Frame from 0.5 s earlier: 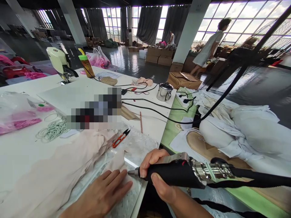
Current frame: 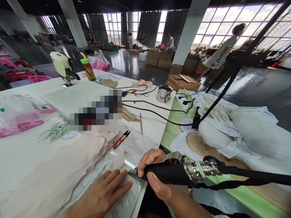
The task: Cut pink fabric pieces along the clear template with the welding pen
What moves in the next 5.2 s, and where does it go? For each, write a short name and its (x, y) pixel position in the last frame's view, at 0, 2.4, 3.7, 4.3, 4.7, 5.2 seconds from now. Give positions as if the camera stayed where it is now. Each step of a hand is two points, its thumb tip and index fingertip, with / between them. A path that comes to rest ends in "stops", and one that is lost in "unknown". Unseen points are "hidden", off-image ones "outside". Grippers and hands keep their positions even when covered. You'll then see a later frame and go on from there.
black ultrasonic welding pen: (169, 173) (179, 190) hidden (164, 173) (160, 174) (171, 165)
pale pink fabric piece: (114, 185) (120, 196) (122, 191) (122, 190) (122, 189) (122, 204)
left hand: (115, 188)/(131, 184) (117, 204)/(128, 190) (117, 204)/(127, 190) (117, 204)/(128, 191) (119, 203)/(127, 191) outside/(124, 205)
right hand: (150, 174)/(151, 165) outside/(161, 187) unknown

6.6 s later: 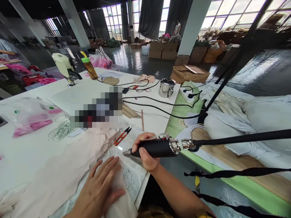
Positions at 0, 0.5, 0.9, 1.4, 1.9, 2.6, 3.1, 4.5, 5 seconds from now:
pale pink fabric piece: (119, 194) (118, 193) (118, 193) (117, 193) (118, 195) (118, 203) (119, 200) (117, 195) (119, 195)
left hand: (121, 184)/(120, 169) (123, 188)/(120, 174) (122, 188)/(120, 179) (122, 190)/(119, 179) (123, 190)/(120, 179) (125, 191)/(121, 179) (122, 191)/(120, 179) (122, 189)/(118, 178) (119, 190)/(121, 188)
right hand: (140, 147)/(142, 140) (139, 146)/(141, 139) (138, 146)/(141, 139) (138, 145)/(140, 138) (137, 144)/(139, 138) (139, 152)/(140, 146) (136, 153)/(138, 148) (136, 151)/(137, 145) (134, 148)/(134, 144)

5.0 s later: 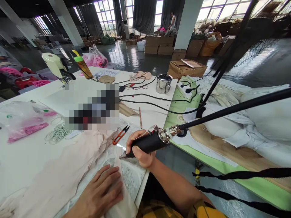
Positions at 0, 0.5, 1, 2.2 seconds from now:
black ultrasonic welding pen: (148, 143) (146, 143) (147, 143) (146, 163)
pale pink fabric piece: (119, 195) (120, 195) (120, 191) outside
left hand: (119, 190)/(121, 187) (118, 192)/(124, 187) (116, 192)/(122, 185) (123, 200)/(121, 190)
right hand: (130, 148)/(131, 143) (131, 148)/(130, 144) (130, 147)/(129, 145) (137, 166)/(134, 159)

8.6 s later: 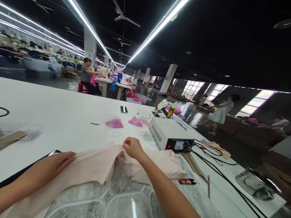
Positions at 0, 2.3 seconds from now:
pale pink fabric piece: (80, 170) (141, 216)
left hand: (75, 155)/(75, 158) outside
right hand: (121, 141)/(123, 138) (179, 217)/(173, 207)

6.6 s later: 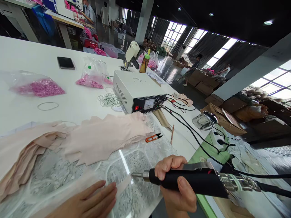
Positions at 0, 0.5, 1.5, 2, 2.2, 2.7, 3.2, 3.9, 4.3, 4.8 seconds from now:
black ultrasonic welding pen: (191, 181) (187, 180) (180, 188) (185, 198) (185, 198) (195, 203) (202, 191) (200, 182) (197, 177) (198, 176)
pale pink fabric piece: hidden (77, 196) (67, 205) (69, 206) (68, 206) outside (83, 210) (92, 194) (88, 192) (87, 198)
right hand: (183, 179)/(175, 171) (177, 177)/(171, 170) (172, 187)/(165, 179) (179, 196)/(169, 185) (175, 195)/(167, 188) (179, 195)/(174, 186) (183, 180)/(181, 170) (183, 172)/(181, 165) (184, 168)/(181, 162) (184, 167)/(181, 161)

